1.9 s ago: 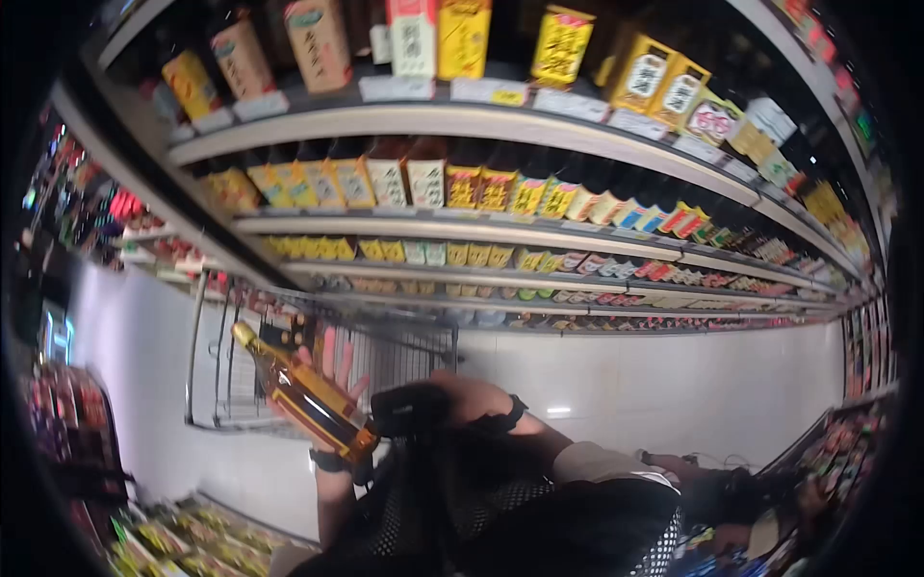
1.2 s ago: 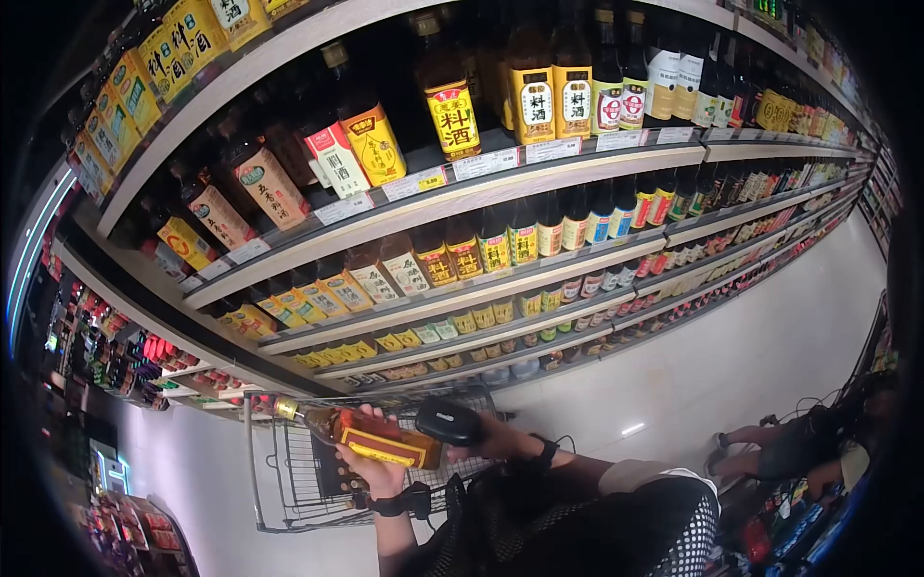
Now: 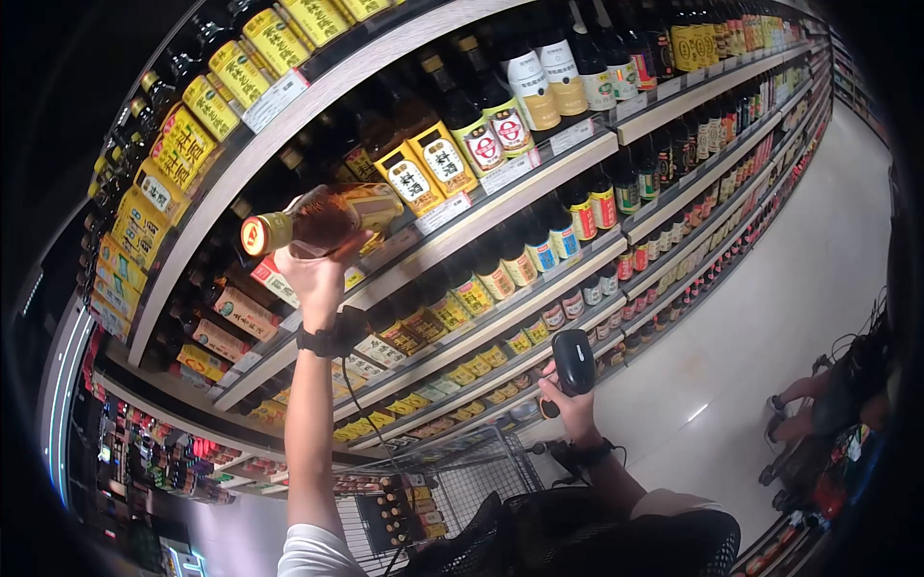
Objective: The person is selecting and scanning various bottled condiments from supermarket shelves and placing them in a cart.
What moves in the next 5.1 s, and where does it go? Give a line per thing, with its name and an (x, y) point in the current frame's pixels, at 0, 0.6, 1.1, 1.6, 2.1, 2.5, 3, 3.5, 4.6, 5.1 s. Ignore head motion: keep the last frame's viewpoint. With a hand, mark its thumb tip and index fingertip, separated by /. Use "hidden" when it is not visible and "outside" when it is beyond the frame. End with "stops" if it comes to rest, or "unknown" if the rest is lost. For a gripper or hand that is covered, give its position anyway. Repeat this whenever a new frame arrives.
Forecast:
amber cooking wine bottle with yellow and red label: (329, 219) (343, 202) (359, 191) (363, 189) stops
black handheld barcode scanner: (572, 362) (585, 359) (584, 362) (567, 369) (560, 373) (562, 370) (551, 372) stops
left hand: (365, 231)/(320, 204) (374, 214)/(341, 191) (381, 203)/(330, 177) (372, 194)/(323, 181) (374, 186)/(329, 189) (367, 188)/(320, 168) (349, 185)/(313, 173) (353, 185)/(318, 170) (364, 183)/(320, 169) (367, 183)/(321, 169)
right hand: (542, 383)/(550, 371) (557, 377)/(565, 369) (554, 380)/(563, 372) (541, 388)/(547, 381) (536, 392)/(542, 386) (538, 389)/(544, 384) (529, 393)/(533, 390) (527, 395)/(531, 391) stops

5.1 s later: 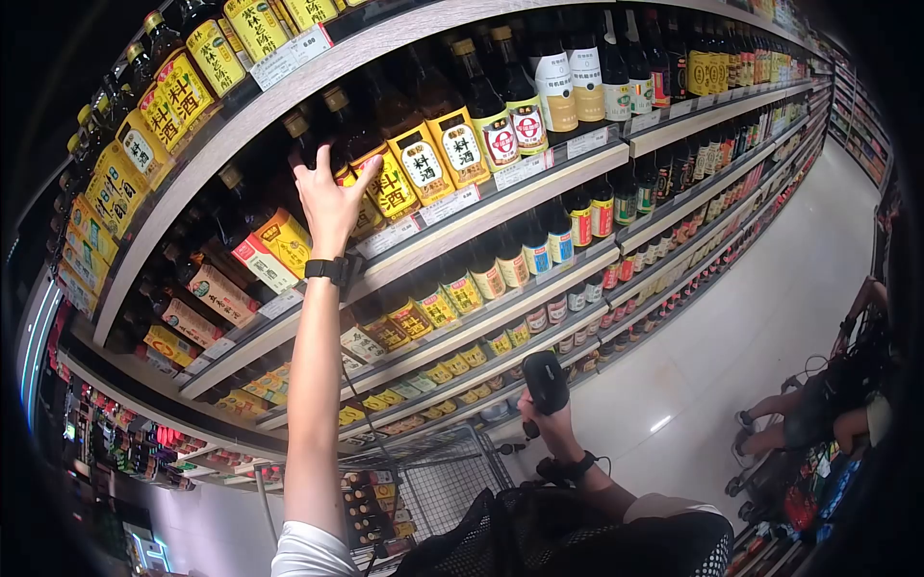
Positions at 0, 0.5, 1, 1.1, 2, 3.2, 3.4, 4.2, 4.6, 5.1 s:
gold-capped bottle with yellow and orange label: hidden hidden hidden hidden (380, 525) (331, 514) (323, 500) (337, 519) (346, 517) (353, 518)
black handheld barcode scanner: (544, 382) (537, 388) (457, 426) (439, 437) (417, 461) (384, 473) (379, 464) (403, 488) (408, 503) (413, 510)
left hand: (376, 163)/(327, 142) (348, 322)/(316, 291) (441, 554)/(435, 554) (441, 552)/(434, 554) (380, 533)/(376, 527) (269, 520)/(280, 505) (309, 512)/(320, 485) (320, 524)/(343, 505) (329, 521)/(353, 505) (337, 519)/(360, 506)
right hand: (521, 403)/(526, 402) (511, 409)/(519, 399) (443, 446)/(446, 437) (429, 458)/(432, 449) (417, 481)/(417, 471) (390, 517)/(378, 489) (378, 511)/(362, 478) (405, 504)/(395, 491) (419, 508)/(402, 495) (424, 516)/(405, 503)

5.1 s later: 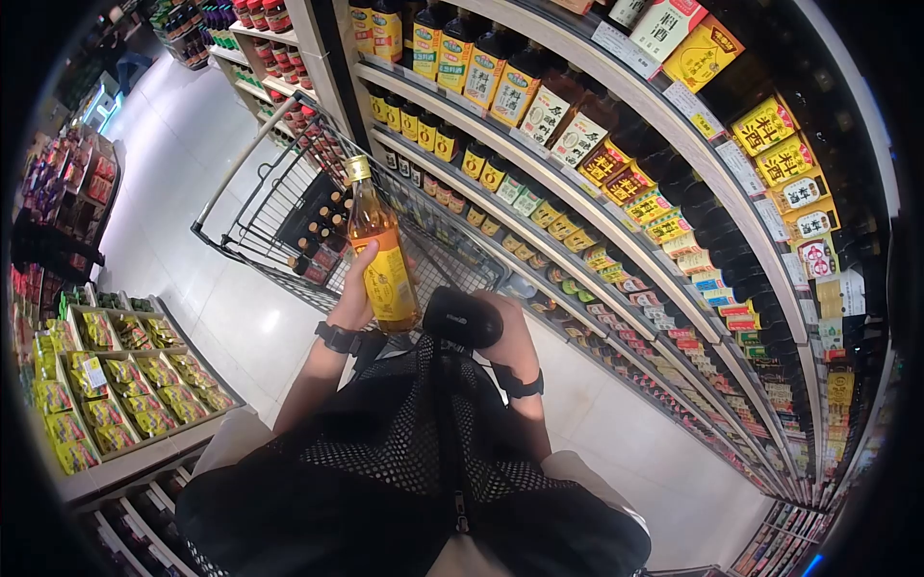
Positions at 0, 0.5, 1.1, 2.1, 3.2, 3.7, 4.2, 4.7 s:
gold-capped bottle with yellow and orange label: (381, 254) (386, 257) (452, 190) (762, 70) (768, 83) (775, 101) (758, 84) (752, 82)
black handheld barcode scanner: (462, 319) (462, 321) (502, 313) (560, 345) (569, 349) (560, 342) stops
left hand: (367, 240)/(401, 249) (374, 246)/(401, 248) (464, 210)/(455, 167) (774, 137)/(779, 67) (776, 128)/(772, 66) (769, 129)/(785, 68) (763, 98)/(759, 40) (763, 98)/(749, 37)
right hand: (464, 334)/(466, 306) (467, 330)/(472, 310) (498, 320)/(507, 302) (554, 354)/(574, 336) (566, 357)/(583, 340) (557, 352)/(576, 333) stops

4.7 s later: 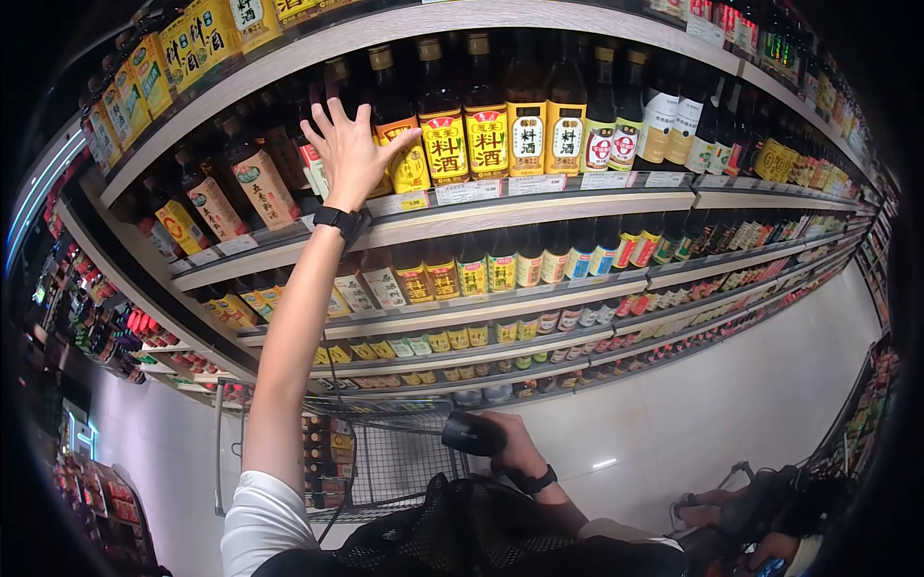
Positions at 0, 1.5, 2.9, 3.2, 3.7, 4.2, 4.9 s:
black handheld barcode scanner: (474, 434) (466, 436) (457, 437) (455, 440) (460, 434) (448, 467) (448, 472)
left hand: (414, 135)/(365, 110) (381, 127)/(354, 102) (332, 156)/(300, 144) (334, 158)/(299, 145) (360, 366)/(359, 353) (392, 506)/(387, 507) (405, 517)/(395, 516)
right hand: (478, 441)/(475, 421) (470, 442)/(468, 425) (461, 444)/(459, 427) (459, 446)/(457, 429) (464, 440)/(459, 424) (455, 474)/(445, 461) (458, 479)/(458, 469)

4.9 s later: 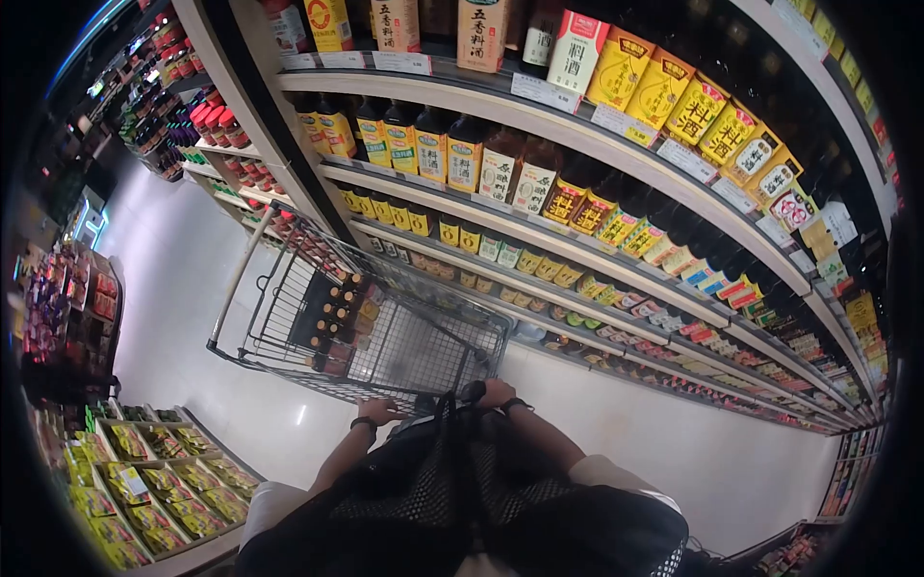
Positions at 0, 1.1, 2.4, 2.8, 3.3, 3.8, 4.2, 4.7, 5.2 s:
black handheld barcode scanner: (471, 392) (481, 392) (484, 392) (483, 392) (482, 395) (481, 393) (468, 403) (455, 422) (453, 395)
left hand: (406, 418)/(394, 411) (410, 422)/(398, 419) (412, 422)/(400, 419) (413, 422)/(400, 419) (414, 422)/(400, 418) (348, 348)/(346, 346) (350, 337)/(345, 322) (359, 339)/(354, 328) (353, 336)/(350, 330)
right hand: (478, 404)/(481, 393) (485, 402)/(493, 389) (490, 401)/(495, 390) (489, 403)/(492, 390) (491, 404)/(491, 388) (487, 404)/(494, 392) (468, 415)/(480, 407) (445, 437)/(466, 423) (441, 416)/(449, 407)

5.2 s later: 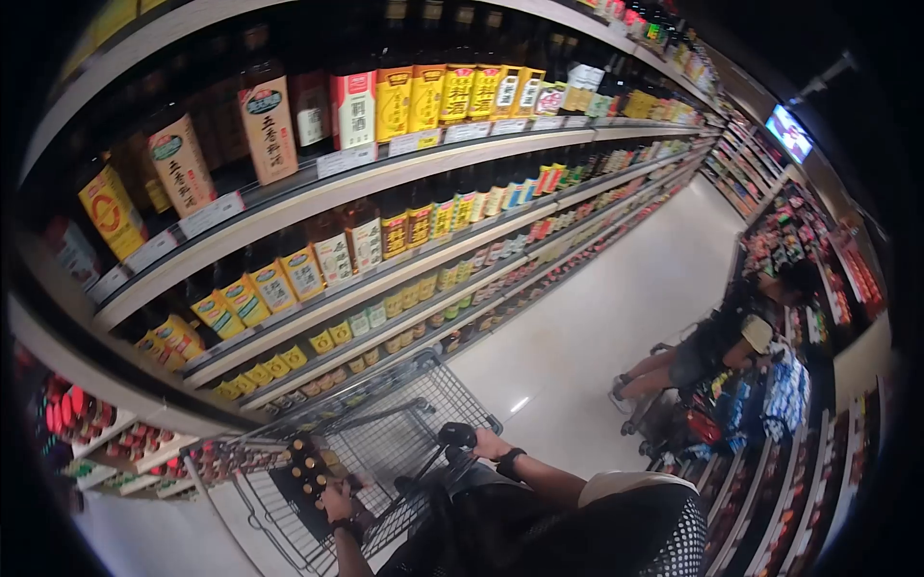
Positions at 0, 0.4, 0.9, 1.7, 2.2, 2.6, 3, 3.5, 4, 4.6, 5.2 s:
dark bottle with red and white label: (351, 508) (360, 469) (358, 463) (354, 435) (361, 456) (372, 445) (355, 387) (334, 125) (340, 96) (326, 79) (331, 91)
black handheld barcode scanner: (456, 436) (397, 427) (406, 424) (426, 420) (456, 438) (454, 433) (459, 401) (490, 386) (510, 378) stops
left hand: (347, 484)/(339, 483) (326, 469)/(331, 477) (280, 460)/(304, 463) (356, 438)/(357, 419) (338, 454)/(362, 433) (365, 453)/(378, 431) (386, 397)/(343, 368) (367, 152)/(341, 75) (381, 124)/(336, 75) (353, 114)/(312, 55) (350, 123)/(314, 57)
right hand: (468, 454)/(463, 445) (405, 450)/(398, 441) (416, 461)/(400, 432) (426, 451)/(420, 412) (466, 442)/(449, 425) (464, 438)/(447, 419) (464, 414)/(452, 393) (490, 402)/(484, 378) (510, 395)/(506, 374) stops

